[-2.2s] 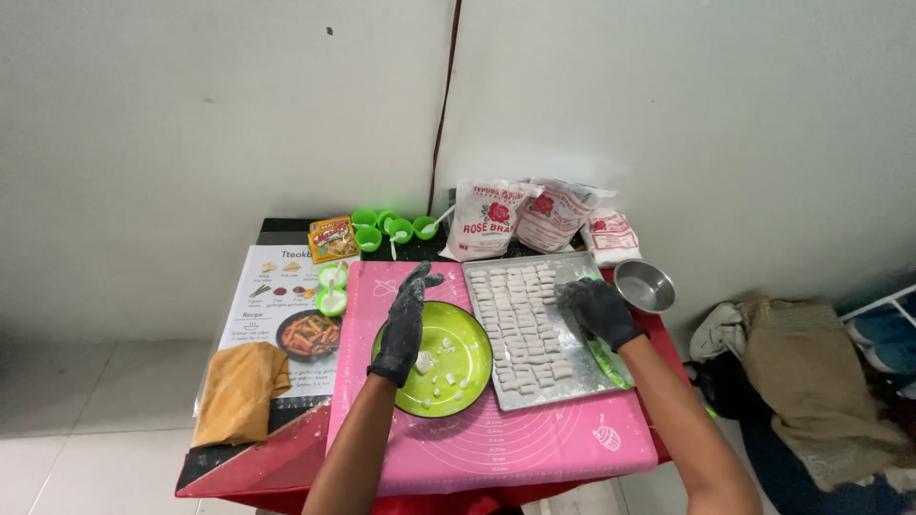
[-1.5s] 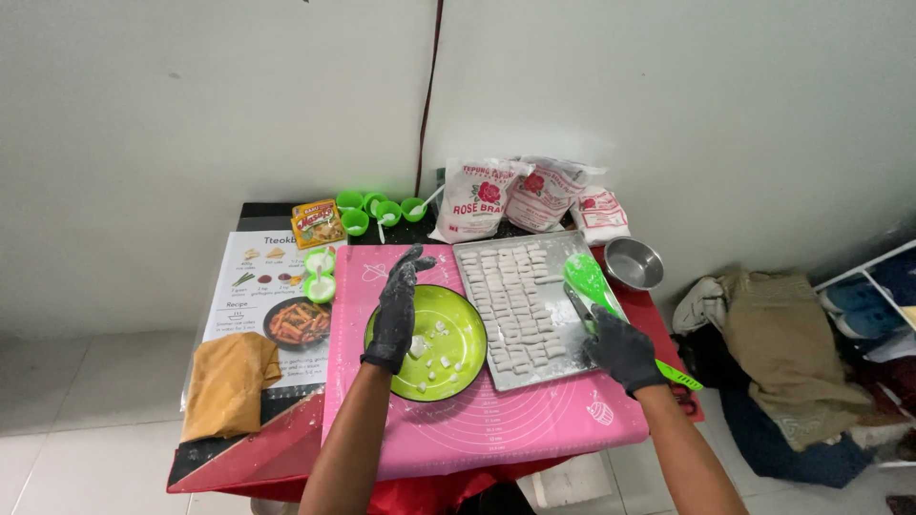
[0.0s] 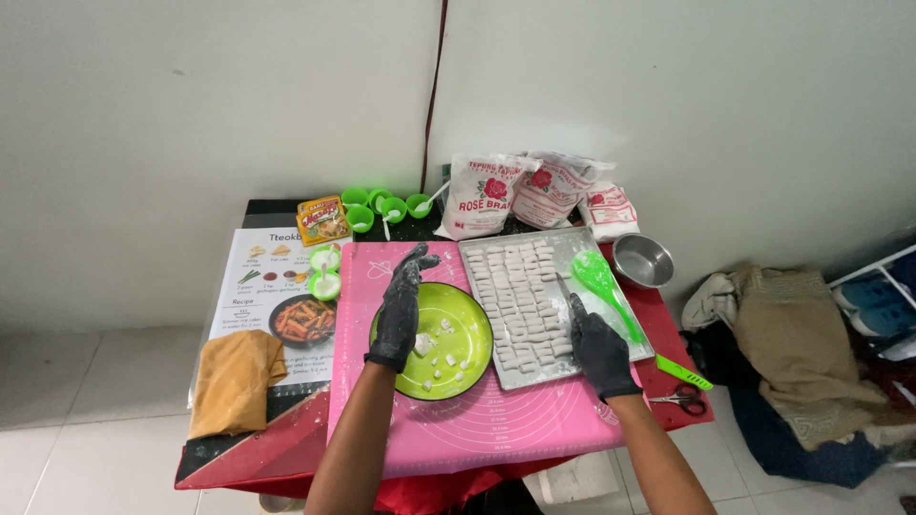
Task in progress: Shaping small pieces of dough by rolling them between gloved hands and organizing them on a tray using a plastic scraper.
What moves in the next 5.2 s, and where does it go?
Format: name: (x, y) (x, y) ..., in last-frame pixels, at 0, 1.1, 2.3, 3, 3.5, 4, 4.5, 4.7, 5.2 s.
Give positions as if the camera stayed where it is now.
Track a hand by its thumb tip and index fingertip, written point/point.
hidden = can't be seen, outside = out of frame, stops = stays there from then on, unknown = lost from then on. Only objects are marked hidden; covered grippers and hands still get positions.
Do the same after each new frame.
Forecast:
knife with green handle: (580, 315) (575, 311) (581, 304) (579, 295) (577, 291) (595, 296) (591, 302) stops
right hand: (576, 325)/(577, 314) (567, 322)/(569, 310) (582, 313)/(580, 307) (576, 302)/(584, 301) (575, 298)/(583, 297) (598, 301)/(602, 291) (595, 313)/(598, 303) (591, 314)/(593, 303) (592, 316)/(587, 298)

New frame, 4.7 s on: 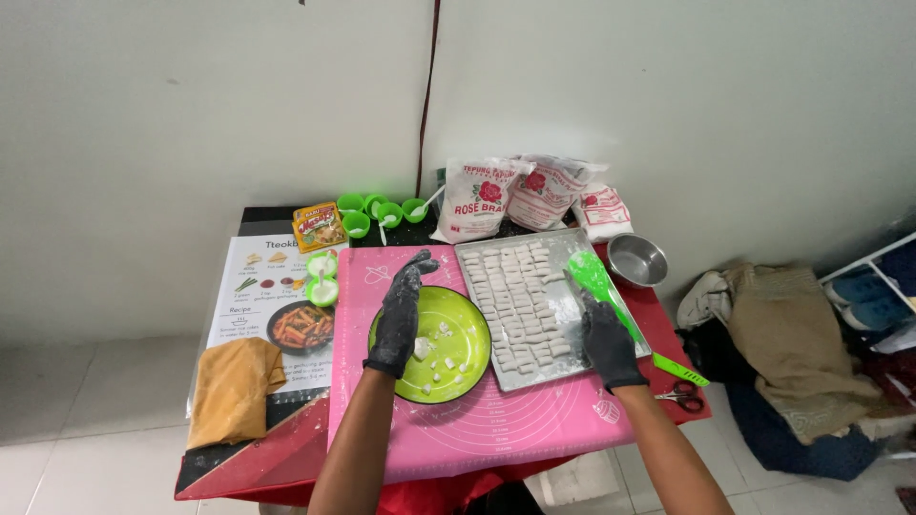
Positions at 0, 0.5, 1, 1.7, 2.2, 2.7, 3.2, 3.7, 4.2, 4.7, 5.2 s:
knife with green handle: (585, 306) (584, 307) (584, 307) (594, 301) (595, 290) (596, 300) (592, 299) (579, 313) (577, 314) stops
right hand: (587, 315)/(589, 304) (588, 316)/(583, 299) (585, 318)/(580, 297) (598, 294)/(597, 282) (595, 288)/(588, 279) (607, 293)/(597, 284) (598, 307)/(600, 298) (577, 319)/(580, 314) (574, 321)/(579, 318) (569, 320)/(573, 319) (571, 325)/(574, 326)

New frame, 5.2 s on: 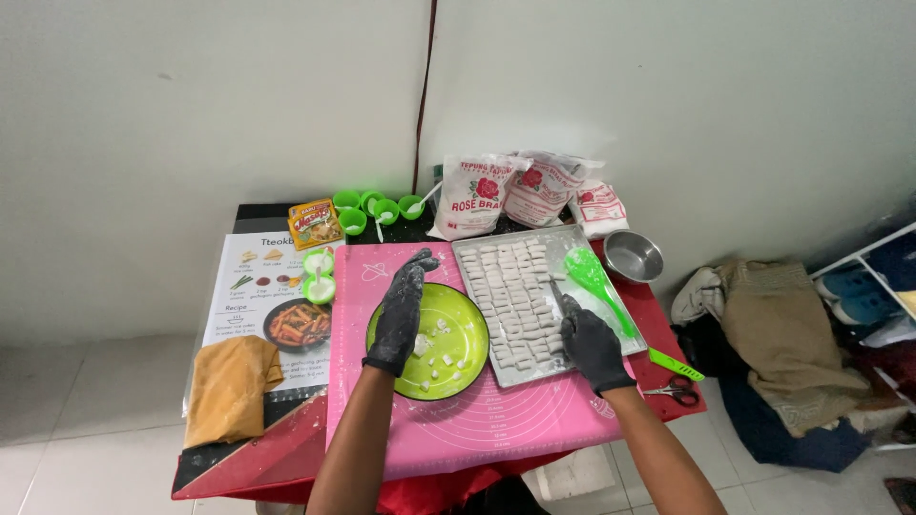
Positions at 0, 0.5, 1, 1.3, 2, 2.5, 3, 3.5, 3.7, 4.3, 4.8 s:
knife with green handle: (568, 310) (589, 304) (578, 301) (578, 302) (593, 304) (590, 296) (591, 295) (607, 303) (598, 318) (568, 314) (570, 313)
right hand: (567, 321)/(570, 322) (593, 312)/(596, 298) (584, 310)/(578, 297) (589, 312)/(584, 300) (602, 310)/(600, 296) (594, 295)/(593, 288) (595, 297)/(597, 287) (610, 310)/(616, 298) (607, 327)/(611, 321) (570, 319)/(572, 306) (571, 318)/(575, 314)

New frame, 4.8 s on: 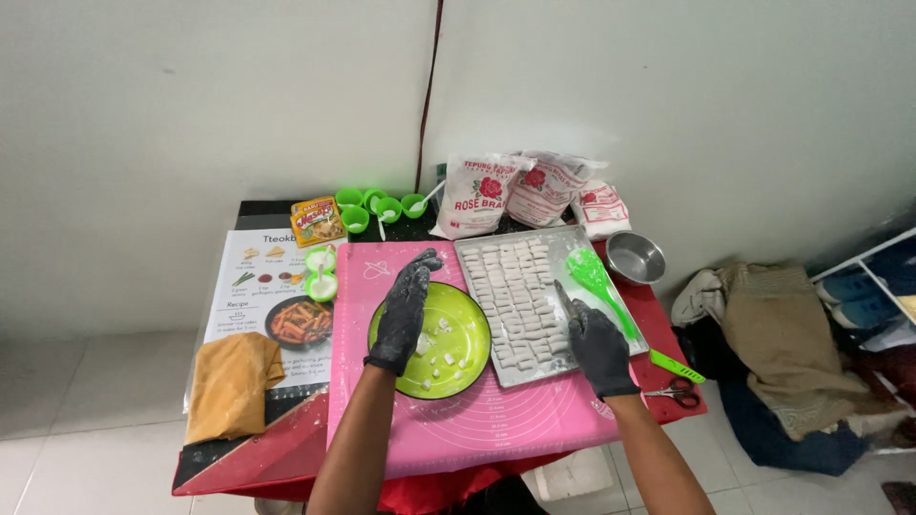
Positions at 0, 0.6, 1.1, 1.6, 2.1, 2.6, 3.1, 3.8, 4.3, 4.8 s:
green plastic rice paddle: (598, 286) (598, 286) (598, 284) (523, 249) (499, 256) (516, 250) (461, 240) (411, 264) (424, 257) (424, 257)
left hand: (421, 270)/(440, 263) (421, 271)/(439, 262) (416, 267)/(433, 259) (400, 264)/(413, 254) (401, 262)/(409, 252) (400, 261)/(409, 252) (401, 263)/(409, 253) (348, 265)/(366, 253) (372, 263)/(388, 252) (388, 263)/(402, 257)
right hand: (572, 320)/(576, 316) (590, 317)/(592, 304) (607, 307)/(613, 294) (543, 275)/(551, 261) (517, 267)/(510, 256) (520, 245)/(517, 241) (454, 237)/(465, 225) (382, 253)/(389, 240) (553, 254)/(561, 240) (566, 266)/(572, 275)

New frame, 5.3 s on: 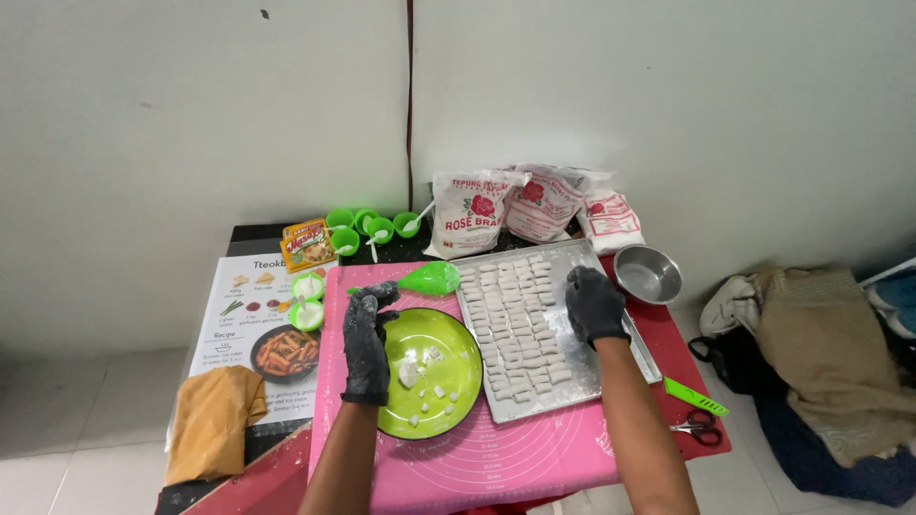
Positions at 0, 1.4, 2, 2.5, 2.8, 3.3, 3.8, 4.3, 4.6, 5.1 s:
right hand: (570, 285)/(570, 280) (565, 311)/(566, 305) (558, 308)/(559, 302) (539, 314)/(545, 307) (546, 315)/(553, 306) (566, 308)/(568, 302) (577, 308)/(577, 304) (579, 305)/(577, 299) (561, 295)/(564, 287) (561, 285)/(565, 278)

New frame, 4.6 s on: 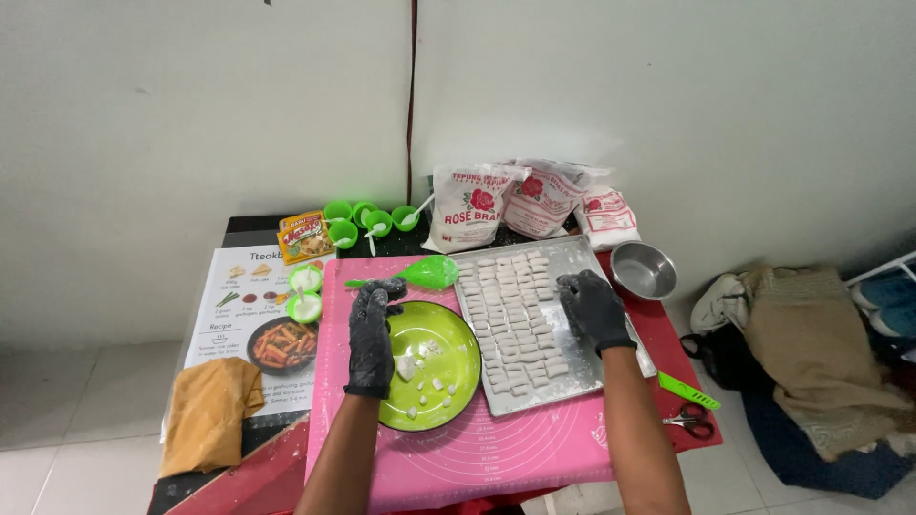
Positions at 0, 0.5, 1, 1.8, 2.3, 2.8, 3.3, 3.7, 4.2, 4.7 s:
lump of white dough: (406, 366) (406, 366) (406, 366) (421, 345) (450, 314) stops
left hand: (380, 287)/(393, 278) (369, 285)/(383, 277) (373, 278)/(386, 274) (374, 279)/(388, 274) (450, 331)/(442, 296) (450, 322)/(445, 308) (448, 322)/(443, 308) (448, 323)/(444, 309) stops
right hand: (559, 289)/(562, 281) (559, 280)/(564, 272) (434, 327)/(437, 319) (410, 360)/(404, 333) (452, 321)/(454, 295) (446, 319)/(452, 300) (448, 314)/(452, 300) (453, 312)/(458, 300) (441, 314)/(449, 301) (449, 322)/(451, 305)

